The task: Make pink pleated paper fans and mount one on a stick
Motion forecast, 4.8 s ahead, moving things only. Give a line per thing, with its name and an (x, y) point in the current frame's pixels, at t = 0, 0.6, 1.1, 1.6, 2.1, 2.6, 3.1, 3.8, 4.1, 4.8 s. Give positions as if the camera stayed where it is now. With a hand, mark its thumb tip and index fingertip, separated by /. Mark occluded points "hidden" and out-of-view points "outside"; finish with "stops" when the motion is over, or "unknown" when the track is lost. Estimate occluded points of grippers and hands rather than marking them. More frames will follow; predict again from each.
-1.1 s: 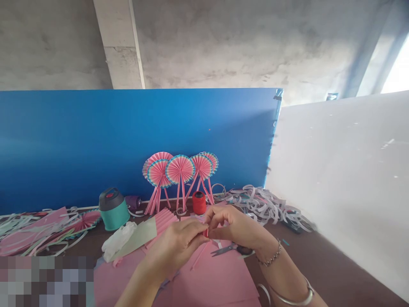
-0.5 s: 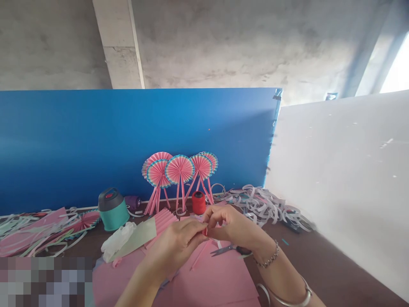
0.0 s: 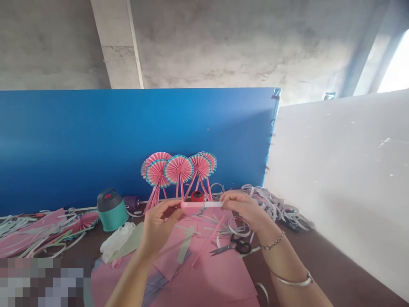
pink pleated paper fan: (193, 205) (179, 195) (180, 196) (185, 198) (195, 207) (197, 210) (198, 210) (197, 211) (198, 211) (197, 205)
pink paper handle stick: (208, 240) (217, 228) (219, 230) (220, 228) (245, 215) (245, 216) (224, 213) (224, 214) (224, 214) (241, 211)
white tape backing strip: (213, 205) (260, 247) (260, 247) (260, 247) hidden hidden hidden hidden hidden hidden
left hand: (183, 209)/(183, 205) (170, 199)/(168, 195) (171, 199)/(170, 196) (176, 202)/(175, 197) (187, 211)/(192, 204) (191, 214)/(195, 207) (192, 215)/(195, 207) (193, 215)/(196, 208) (194, 217)/(196, 208) (193, 212)/(193, 208)
right hand: (222, 206)/(224, 211) (205, 251)/(200, 251) (202, 263)/(198, 260) (200, 255)/(195, 260) (202, 207)/(202, 214) (203, 209)/(204, 215) (203, 209)/(206, 215) (203, 209)/(206, 216) (203, 210)/(205, 216) (201, 208)/(199, 212)

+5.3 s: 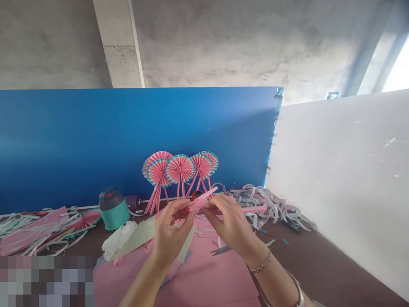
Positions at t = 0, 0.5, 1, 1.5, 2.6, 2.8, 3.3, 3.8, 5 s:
pink pleated paper fan: (202, 200) (202, 210) (199, 215) (198, 221) (197, 222) (198, 222) (197, 220) (200, 220) (196, 201)
pink paper handle stick: (247, 210) (231, 212) (231, 218) (232, 226) (249, 217) (251, 221) (251, 220) (257, 229) (251, 181)
left hand: (194, 211)/(191, 203) (190, 215)/(184, 204) (200, 219)/(198, 204) (200, 224)/(200, 221) (175, 203)/(175, 201) (188, 209)/(189, 205) (195, 219)/(192, 202) (201, 221)/(204, 224) (199, 217)/(179, 184)
right hand: (204, 207)/(208, 216) (203, 216)/(203, 194) (202, 221)/(207, 213) (203, 225)/(210, 228) (205, 220)/(205, 223) (204, 219)/(207, 224) (204, 218)/(208, 222) (202, 222)/(207, 228) (219, 197)/(214, 201)

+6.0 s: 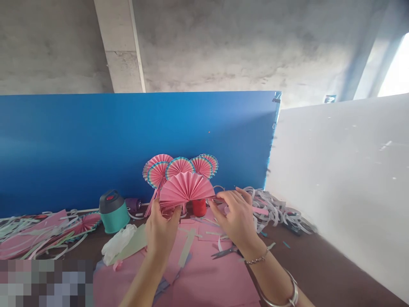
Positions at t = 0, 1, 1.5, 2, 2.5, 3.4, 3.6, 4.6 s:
pink pleated paper fan: (187, 188) (191, 182) (188, 181) (180, 191) (178, 198) (186, 182) (201, 188) (206, 191)
pink paper handle stick: (255, 210) (201, 241) (211, 241) (215, 202) (205, 217) (189, 238) (183, 218) (204, 254)
left hand: (180, 203)/(169, 200) (190, 205)/(189, 202) (184, 203)/(184, 201) (164, 197)/(162, 199) (158, 194)/(158, 198) (189, 208)/(190, 213) (186, 210)/(187, 212) (208, 223)/(204, 227)
right hand: (214, 199)/(216, 201) (198, 211)/(196, 212) (194, 224)/(193, 218) (217, 217)/(208, 205) (215, 222)/(220, 232) (197, 228)/(192, 209) (202, 209)/(198, 203) (220, 193)/(219, 193)

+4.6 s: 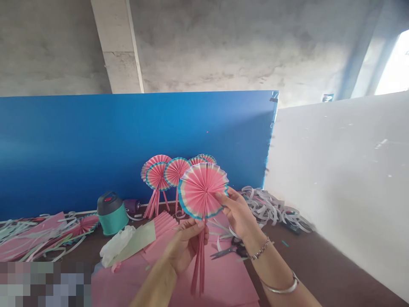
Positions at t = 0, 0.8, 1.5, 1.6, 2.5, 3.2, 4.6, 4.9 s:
pink pleated paper fan: (204, 191) (198, 192) (195, 190) (203, 191) (223, 219) (219, 213) (216, 206) (222, 211)
pink paper handle stick: (202, 254) (198, 258) (199, 254) (194, 254) (178, 257) (181, 259) (187, 261) (188, 263)
left hand: (206, 224)/(202, 228) (203, 225)/(202, 231) (200, 222)/(197, 229) (201, 223)/(196, 231) (201, 238)/(198, 239) (201, 236)/(194, 238) (205, 232)/(196, 240) (206, 236)/(199, 240)
right hand: (218, 193)/(217, 193) (212, 199)/(211, 195) (210, 200)/(207, 198) (224, 189)/(220, 181) (230, 194)/(223, 193) (229, 193)/(222, 193) (252, 176)/(239, 181) (235, 184)/(239, 199)

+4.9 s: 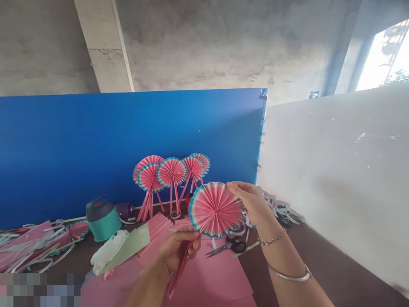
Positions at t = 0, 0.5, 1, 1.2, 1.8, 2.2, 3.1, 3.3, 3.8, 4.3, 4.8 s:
pink pleated paper fan: (215, 210) (161, 189) (121, 187) (113, 183) (133, 184) (129, 183) (177, 190) (174, 195) (208, 163) (206, 160) (202, 165)
pink paper handle stick: (182, 264) (200, 238) (170, 221) (166, 220) (172, 222) (174, 224) (192, 241) (196, 242) (217, 225) (209, 193) (206, 194)
left hand: (200, 236)/(193, 240) (185, 213)/(186, 213) (152, 202)/(151, 201) (146, 200)/(145, 198) (158, 203)/(156, 202) (150, 201)/(148, 200) (188, 216)/(187, 220) (193, 216)/(196, 218) (238, 266)/(234, 265) (208, 236)/(210, 236) (209, 237)/(212, 240)
right hand: (227, 182)/(232, 196) (187, 218)/(187, 220) (186, 231)/(184, 239) (177, 234)/(175, 224) (183, 230)/(179, 236) (194, 242)/(193, 245) (189, 214)/(190, 218) (192, 212)/(191, 216) (217, 188)/(216, 193) (210, 175)/(209, 179) (207, 178)/(206, 181)

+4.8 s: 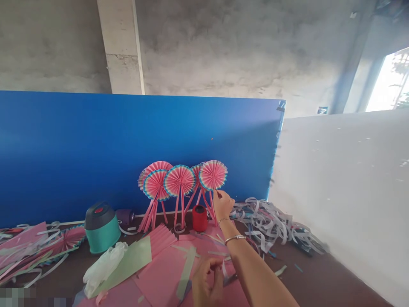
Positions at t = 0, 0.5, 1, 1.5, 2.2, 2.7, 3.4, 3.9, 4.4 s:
black-handled scissors: (231, 278) (231, 278) (231, 278) (231, 278) (237, 287) (236, 269) (258, 273) stops
pink paper sheet: (234, 297) (234, 297) (234, 297) (234, 297) (234, 297) (234, 297) outside outside (222, 306)
left hand: (220, 263)/(223, 266) (221, 265)/(225, 268) (220, 267)/(224, 268) (217, 266)/(225, 266) (218, 292)/(221, 299) (197, 297)/(203, 278) (185, 284)/(194, 274) outside/(212, 292) (191, 294)/(201, 274)
right hand: (217, 190)/(215, 193) (215, 190)/(214, 193) (214, 195)/(214, 197) (220, 200)/(219, 202) (221, 273)/(215, 265) (230, 265)/(223, 261) outside outside outside

